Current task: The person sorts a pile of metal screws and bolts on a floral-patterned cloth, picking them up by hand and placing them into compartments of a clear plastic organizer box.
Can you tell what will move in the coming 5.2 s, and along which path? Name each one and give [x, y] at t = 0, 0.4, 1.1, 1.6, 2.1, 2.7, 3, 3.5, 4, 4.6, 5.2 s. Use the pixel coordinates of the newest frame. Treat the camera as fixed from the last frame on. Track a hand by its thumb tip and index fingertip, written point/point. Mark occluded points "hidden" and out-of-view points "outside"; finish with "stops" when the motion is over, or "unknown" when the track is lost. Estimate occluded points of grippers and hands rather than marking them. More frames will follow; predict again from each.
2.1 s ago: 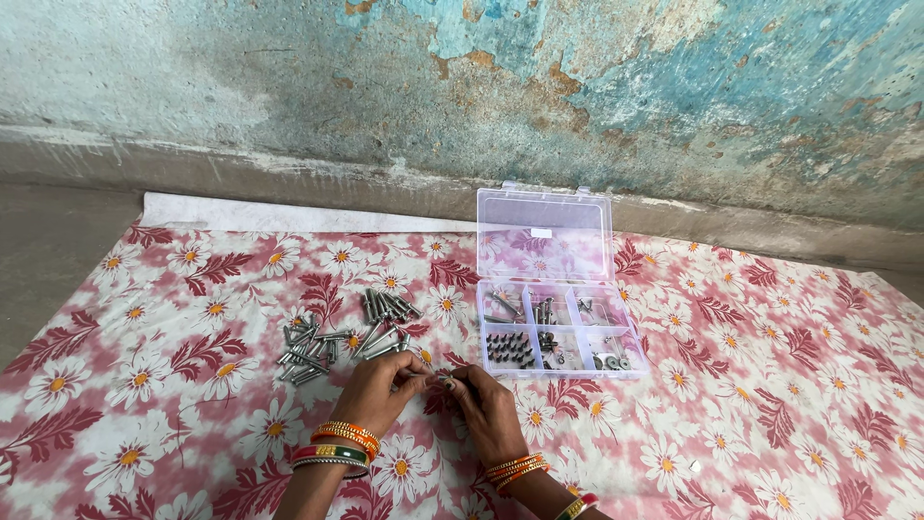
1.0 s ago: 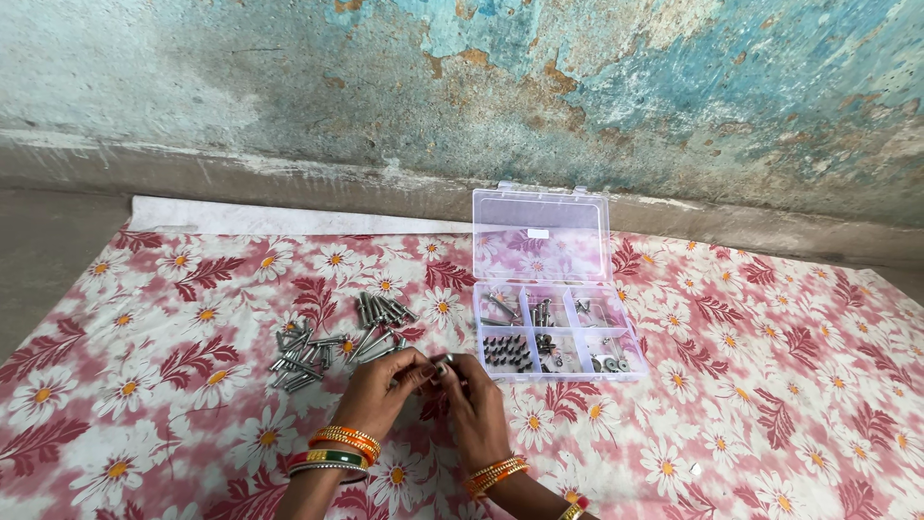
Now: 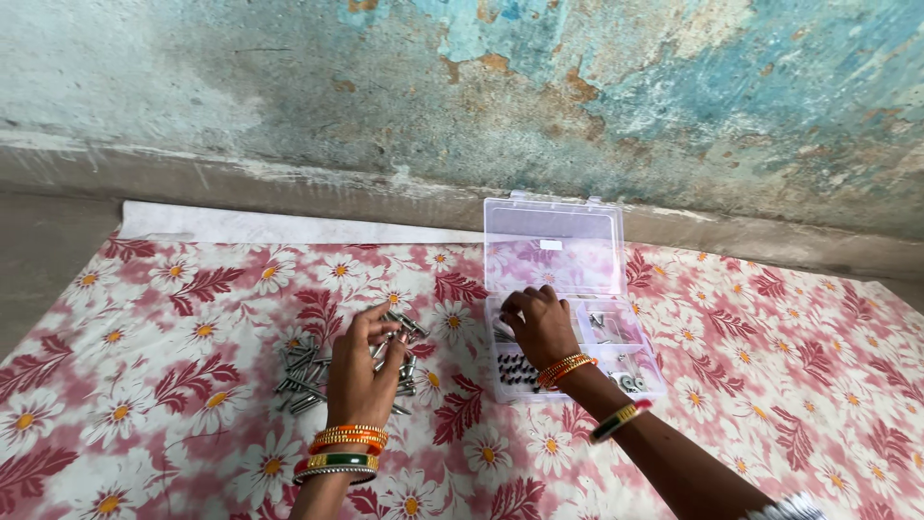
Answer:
thin silver screw: hidden hidden hidden hidden [415, 343] [441, 346] stops
left hand: [404, 337]/[388, 306] [339, 369]/[334, 333] [361, 371]/[352, 361] [353, 358]/[346, 344] [380, 355]/[391, 341] [413, 357]/[424, 342] [410, 360]/[422, 346] [412, 359]/[427, 346] [403, 352]/[416, 343] [410, 355]/[421, 344] [415, 354]/[423, 344]
right hand: [501, 316]/[505, 311] [419, 402]/[419, 345] [424, 400]/[426, 360] [428, 403]/[420, 352] [435, 351]/[433, 329] [460, 348]/[455, 340] [460, 351]/[459, 347] [460, 345]/[464, 362] [445, 354]/[452, 341] [452, 349]/[458, 342] [457, 344]/[460, 340]

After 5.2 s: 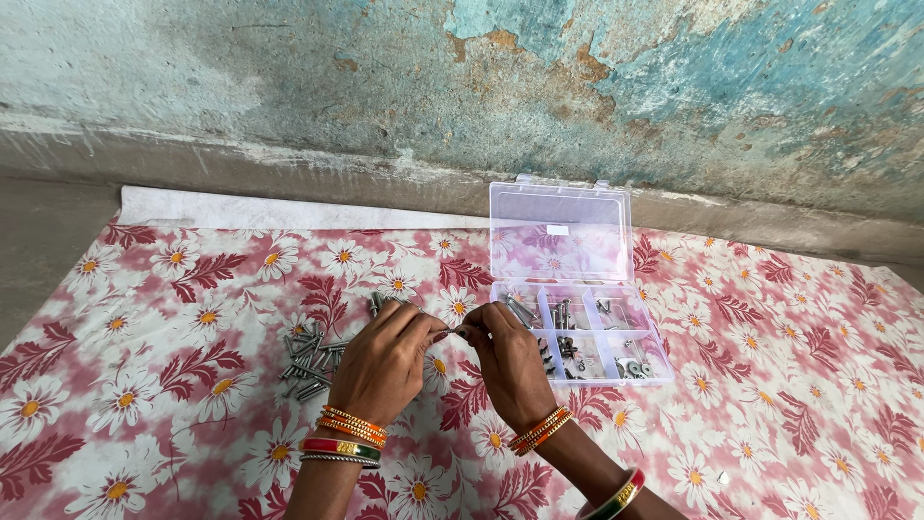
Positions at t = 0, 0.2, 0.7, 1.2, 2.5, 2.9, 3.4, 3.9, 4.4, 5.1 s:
left hand: [427, 339]/[434, 329] [424, 339]/[435, 328] [418, 337]/[428, 328] [420, 335]/[428, 320] [436, 333]/[435, 324] [444, 345]/[434, 334] [439, 337]/[430, 335] [441, 339]/[431, 335] [442, 341]/[431, 337] [445, 347]/[432, 342]
right hand: [469, 328]/[471, 325] [471, 328]/[472, 327] [464, 331]/[469, 328] [470, 328]/[466, 330] [459, 335]/[463, 343] [447, 351]/[463, 347] [449, 355]/[456, 344] [458, 355]/[451, 342] [456, 357]/[457, 347] [453, 362]/[463, 353]

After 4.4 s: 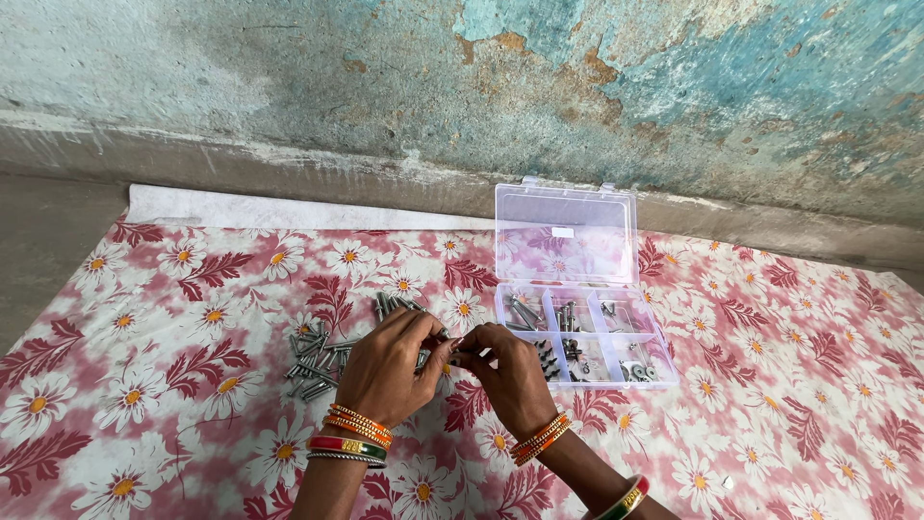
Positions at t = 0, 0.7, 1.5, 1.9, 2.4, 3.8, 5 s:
thin silver screw: [453, 348] [458, 351] [485, 423] [488, 425] [491, 417] stops
left hand: [446, 344]/[435, 339] [449, 350]/[436, 345] [466, 431]/[458, 424] [460, 425]/[460, 422] stops
right hand: [459, 359]/[461, 349] [457, 365]/[467, 356] [506, 427]/[499, 421] [514, 430]/[503, 418] [516, 417]/[505, 414] stops

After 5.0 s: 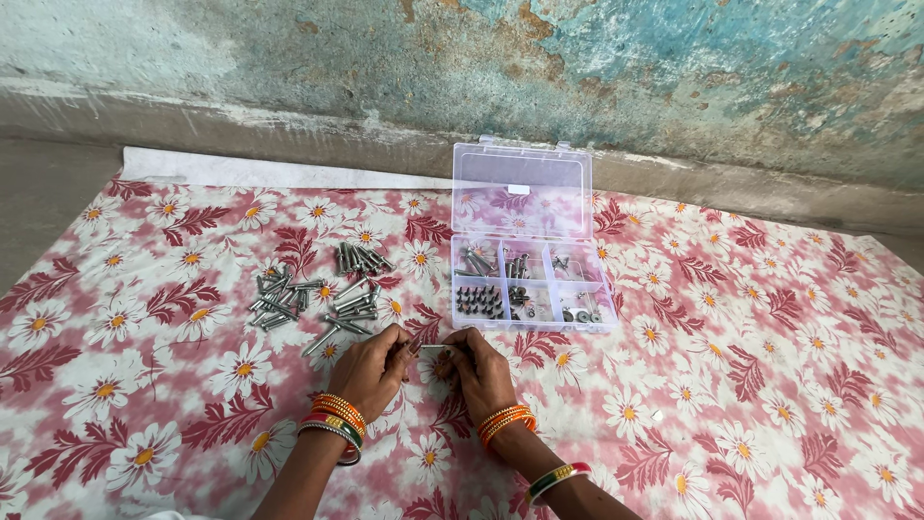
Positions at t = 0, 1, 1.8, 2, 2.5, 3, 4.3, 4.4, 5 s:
right hand: [452, 351]/[447, 346] [445, 351]/[445, 340] [448, 349]/[447, 351] [448, 346]/[448, 354] [447, 343]/[449, 359] [434, 361]/[447, 346] [445, 352]/[445, 352] stops

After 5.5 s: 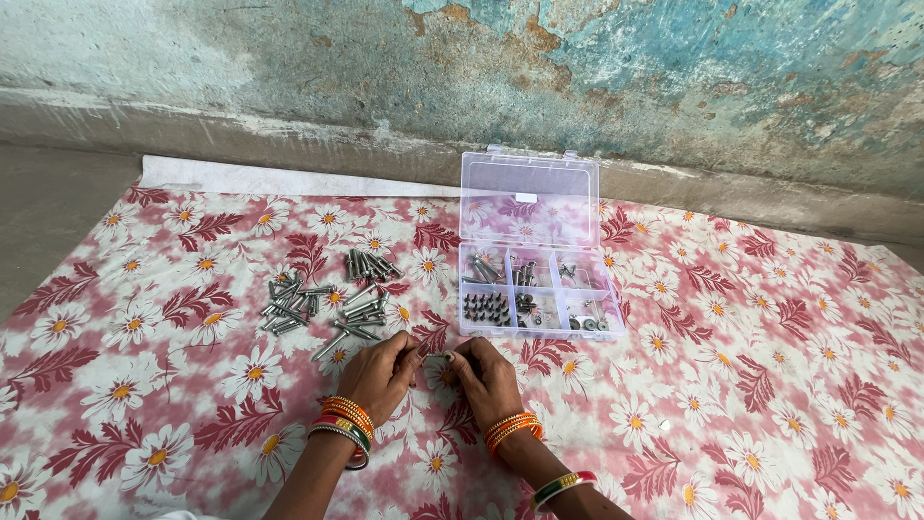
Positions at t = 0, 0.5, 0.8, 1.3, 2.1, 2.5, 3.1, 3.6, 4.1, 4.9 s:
thin silver screw: [439, 355] [439, 354] [435, 349] [517, 272] hidden hidden hidden hidden hidden hidden
left hand: [417, 351]/[412, 359] [418, 348]/[410, 360] [418, 333]/[408, 355] [408, 283]/[404, 287] [406, 281]/[402, 265] [343, 259]/[334, 244] [251, 321]/[256, 299] [253, 330]/[253, 316] [255, 325]/[244, 316] [354, 308]/[348, 299]
right hand: [450, 353]/[454, 362] [450, 361]/[451, 358] [451, 350]/[449, 353] [525, 270]/[522, 261] [498, 270]/[497, 239] [403, 297]/[393, 261] [396, 372]/[335, 332] [387, 373]/[335, 346] [387, 372]/[336, 349] [392, 297]/[387, 271]

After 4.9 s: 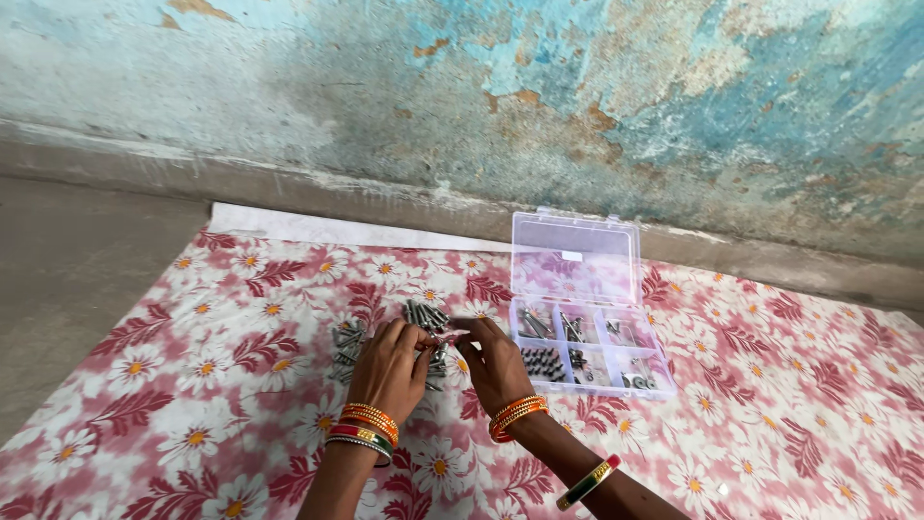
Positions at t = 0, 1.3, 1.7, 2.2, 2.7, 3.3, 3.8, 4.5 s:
short metal screw: [443, 339] [461, 362] stops
left hand: [425, 352]/[420, 343] [449, 374]/[444, 365] [450, 373]/[447, 361] [445, 366]/[442, 357] stops
right hand: [461, 343]/[457, 318] [477, 352]/[477, 354] [476, 352]/[480, 356] [476, 355]/[473, 350] stops

